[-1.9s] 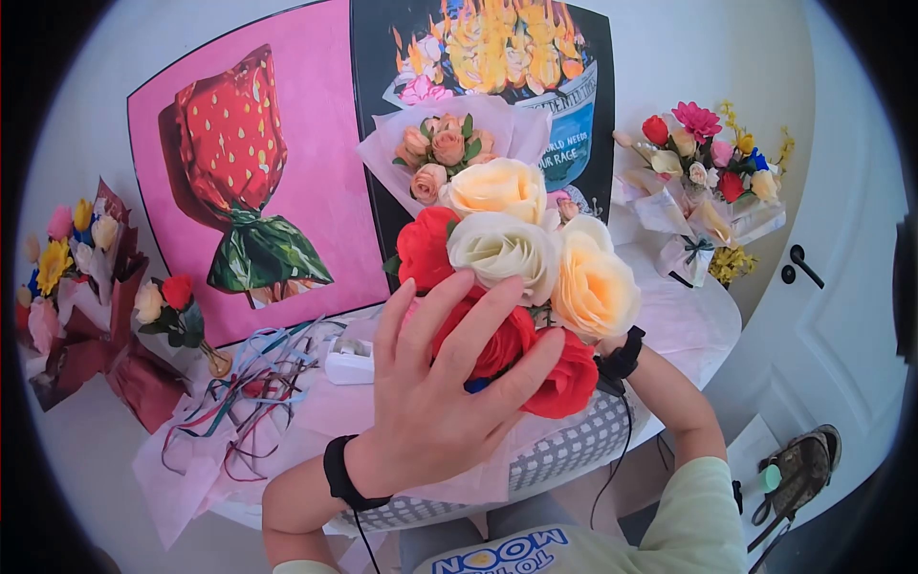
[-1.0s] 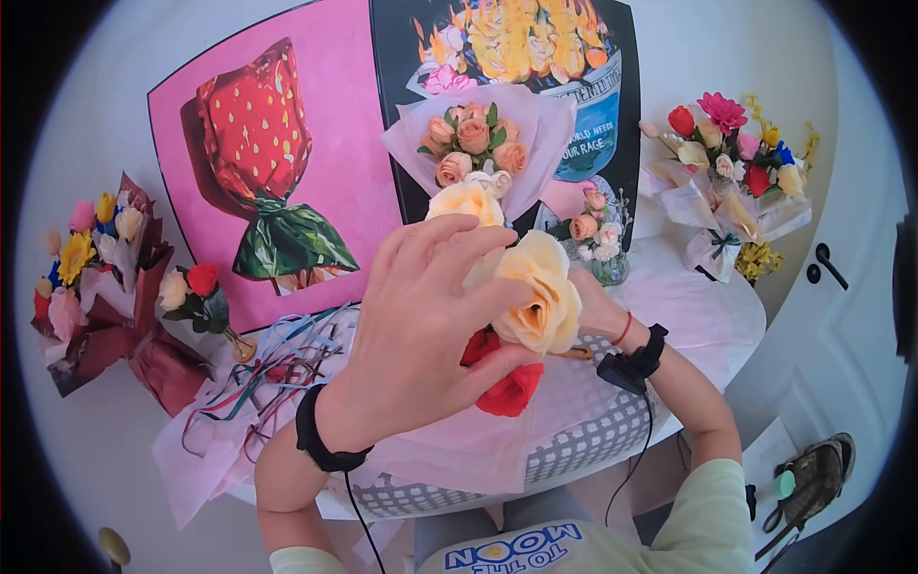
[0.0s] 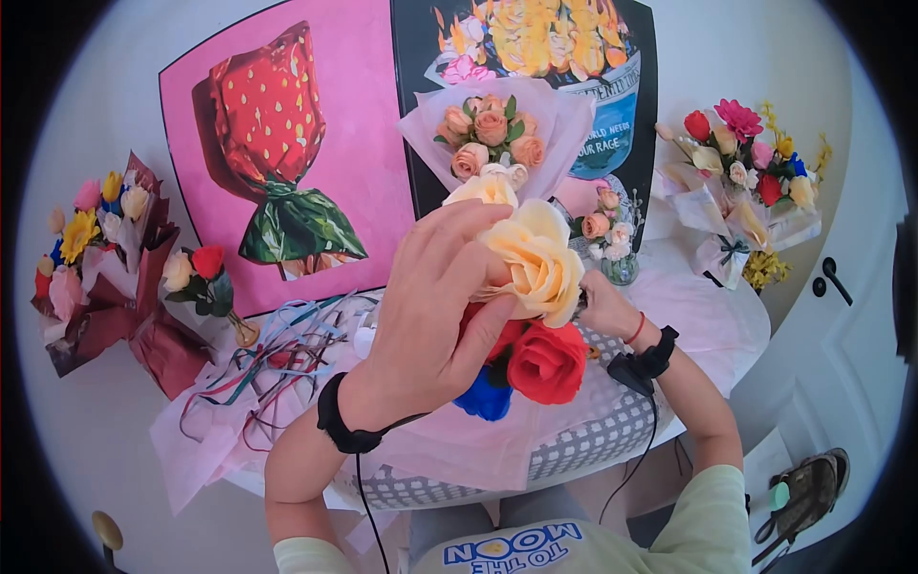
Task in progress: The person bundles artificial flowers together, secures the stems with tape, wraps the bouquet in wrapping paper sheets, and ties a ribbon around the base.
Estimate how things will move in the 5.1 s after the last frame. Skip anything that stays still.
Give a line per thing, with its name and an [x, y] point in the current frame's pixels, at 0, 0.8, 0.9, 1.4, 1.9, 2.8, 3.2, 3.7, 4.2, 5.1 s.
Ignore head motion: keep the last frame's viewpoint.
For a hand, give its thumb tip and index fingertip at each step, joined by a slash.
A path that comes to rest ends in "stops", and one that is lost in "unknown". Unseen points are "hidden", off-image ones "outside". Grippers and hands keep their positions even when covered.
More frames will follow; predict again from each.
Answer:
bunch of multicolored artificial roses: [516, 301] [554, 261] [559, 241] [472, 173] [356, 166] [357, 169] [364, 172] [364, 170] [370, 172] [376, 171]
left hand: [500, 302]/[490, 278] [454, 315]/[454, 271] [453, 305]/[457, 270] [541, 274]/[531, 235] [441, 246]/[447, 234] [406, 225]/[439, 208] [408, 214]/[439, 216] [413, 232]/[438, 222] [410, 236]/[430, 223] [429, 233]/[446, 218]
right hand: [558, 311]/[544, 291] [565, 282]/[570, 249] [571, 274]/[576, 247] [506, 263]/[525, 218] [440, 293]/[456, 211] [425, 237]/[432, 227] [435, 242]/[441, 235] [438, 233]/[443, 230] [448, 230]/[449, 230] [441, 228]/[447, 219]

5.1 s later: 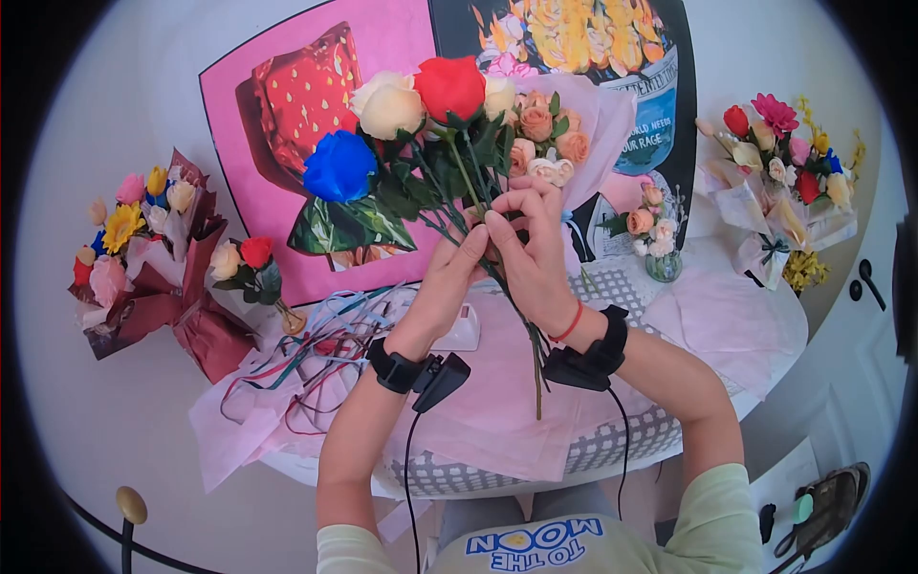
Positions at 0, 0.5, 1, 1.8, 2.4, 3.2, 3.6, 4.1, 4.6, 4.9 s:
bunch of multicolored artificial roses: [427, 165] [429, 155] [384, 114] [493, 249] [554, 274] [554, 223] [547, 204] [538, 208] [544, 213] [541, 219]
left hand: [479, 225]/[495, 211] [485, 224]/[504, 216] [503, 197]/[501, 185] [525, 261]/[518, 253] [560, 254]/[554, 240] [527, 266]/[519, 248] [551, 262]/[541, 241] [543, 269]/[530, 246] [537, 287]/[524, 261] [540, 296]/[527, 266]
right hand: [492, 220]/[497, 211] [506, 222]/[511, 197] [493, 280]/[495, 270] [563, 312]/[573, 260] [624, 433]/[620, 336] [590, 328]/[594, 295] [534, 285]/[530, 254] [535, 291]/[531, 263] [539, 289]/[550, 260] [534, 298]/[552, 262]

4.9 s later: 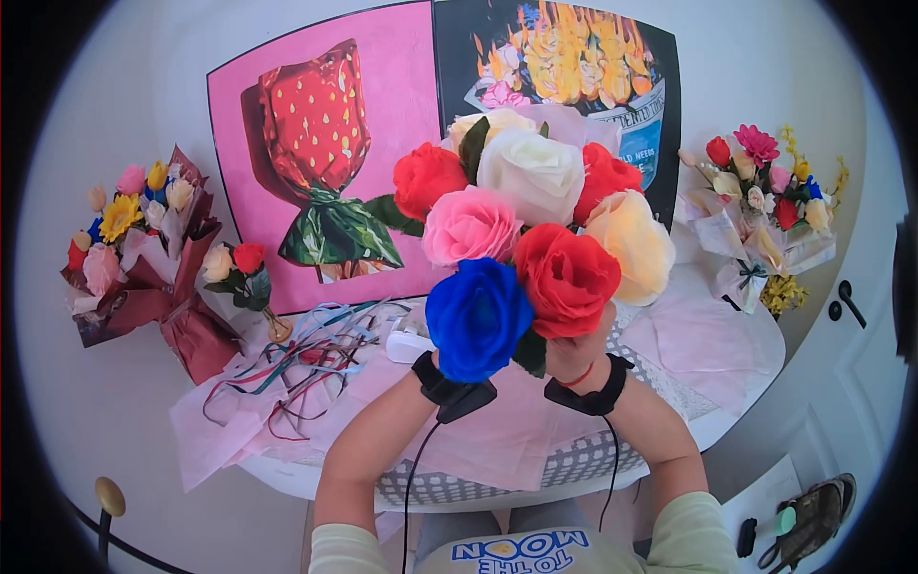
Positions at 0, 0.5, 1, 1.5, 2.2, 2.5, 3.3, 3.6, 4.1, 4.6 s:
bunch of multicolored artificial roses: [525, 241] [525, 238] [513, 248] [508, 254] [486, 273] [474, 280] [495, 260] [489, 277] [511, 274] [625, 240]
left hand: [521, 313]/[510, 285] [517, 317]/[514, 281] [519, 326]/[516, 289] [519, 327]/[517, 288] [532, 320]/[530, 281] [518, 339]/[514, 299] [518, 330]/[514, 289] [526, 304]/[522, 261] [547, 299]/[543, 258] [541, 277]/[526, 238]
right hand: [515, 314]/[533, 280] [509, 314]/[549, 273] [506, 314]/[546, 263] [506, 323]/[558, 246] [503, 344]/[522, 286] [478, 365]/[493, 324] [513, 287]/[522, 265] [521, 294]/[529, 255] [575, 296]/[577, 253] [567, 213]/[564, 178]

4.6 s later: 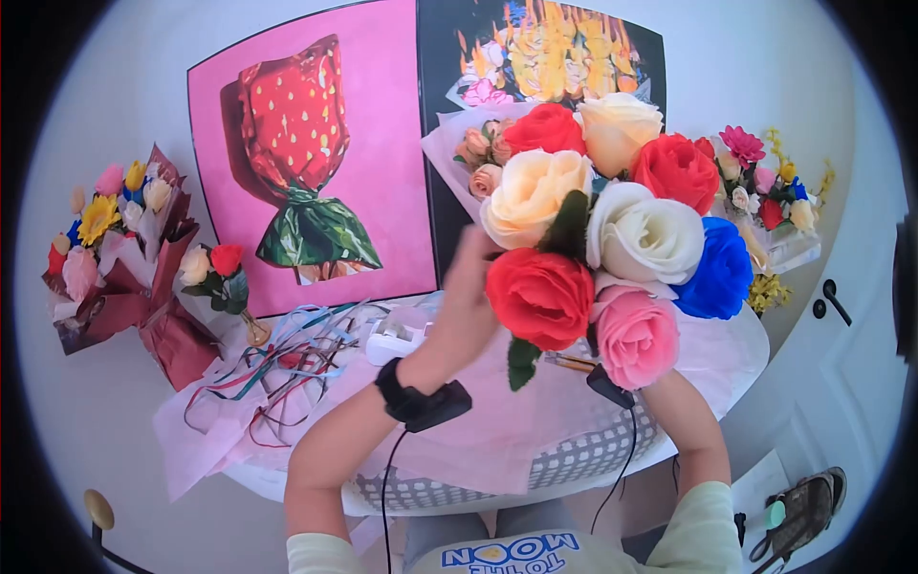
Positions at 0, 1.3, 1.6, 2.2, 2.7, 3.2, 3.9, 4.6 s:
bunch of multicolored artificial roses: [610, 241] [608, 295] [605, 301] [601, 301] [603, 311] [614, 212] [449, 174] [413, 165]
left hand: [524, 280]/[508, 239] [560, 300]/[547, 208] [586, 302]/[581, 199] [610, 355]/[617, 259] [568, 315]/[565, 305] [499, 235]/[503, 206] [537, 238]/[541, 242] [496, 211]/[506, 222]
right hand: [550, 213]/[548, 178] [601, 261]/[589, 236] [586, 253]/[573, 231] [572, 245]/[557, 229] [570, 260]/[553, 248] [589, 259]/[582, 246] [481, 264]/[474, 229] [511, 299]/[498, 280]

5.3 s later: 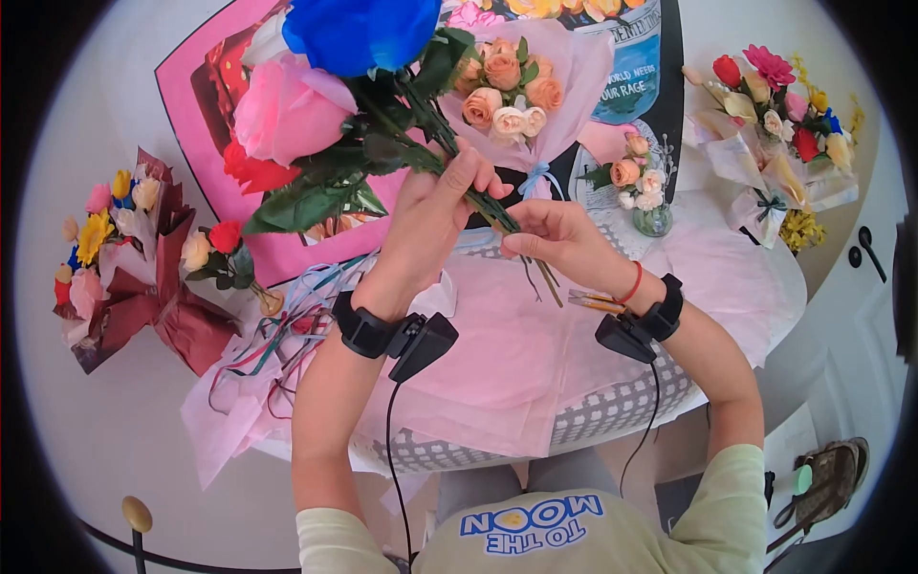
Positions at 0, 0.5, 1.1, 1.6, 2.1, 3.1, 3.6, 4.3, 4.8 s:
bunch of multicolored artificial roses: [366, 115] [296, 148] [475, 198] [493, 226] [530, 288] [536, 304] [512, 264] [491, 226] [497, 228]
left hand: [462, 144]/[477, 165] [401, 171]/[403, 182] unknown
right hand: [509, 245]/[498, 226] [435, 243]/[435, 216] [496, 234]/[486, 205] [750, 167]/[644, 73] [646, 163]/[570, 118] [607, 222]/[554, 116] [665, 257]/[550, 78] [637, 228]/[652, 218] [615, 380]/[577, 128]

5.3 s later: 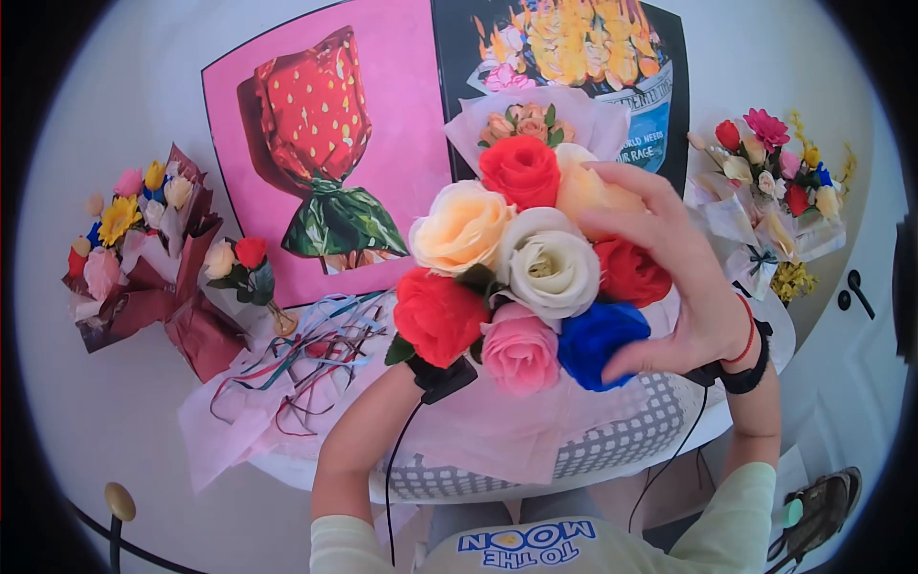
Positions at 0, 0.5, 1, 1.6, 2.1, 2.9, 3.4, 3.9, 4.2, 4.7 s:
bunch of multicolored artificial roses: [534, 265] [520, 245] [554, 272] [457, 181] [387, 170] [302, 221] [317, 237] [357, 274] [364, 277] [364, 277]
left hand: [494, 312]/[489, 288] [481, 308]/[473, 283] [502, 316]/[496, 289] [513, 258]/[501, 235] [477, 212]/[489, 213] [373, 232]/[377, 225] [343, 238]/[361, 244] [377, 275]/[386, 284] stops
right hand: [610, 388]/[596, 215] [657, 233]/[663, 173] [596, 294]/[605, 237] [506, 268]/[509, 206] [477, 267]/[484, 246] [409, 289]/[417, 271] [444, 303]/[448, 311] [448, 316]/[452, 322] [447, 318]/[452, 324] [462, 297]/[463, 307]

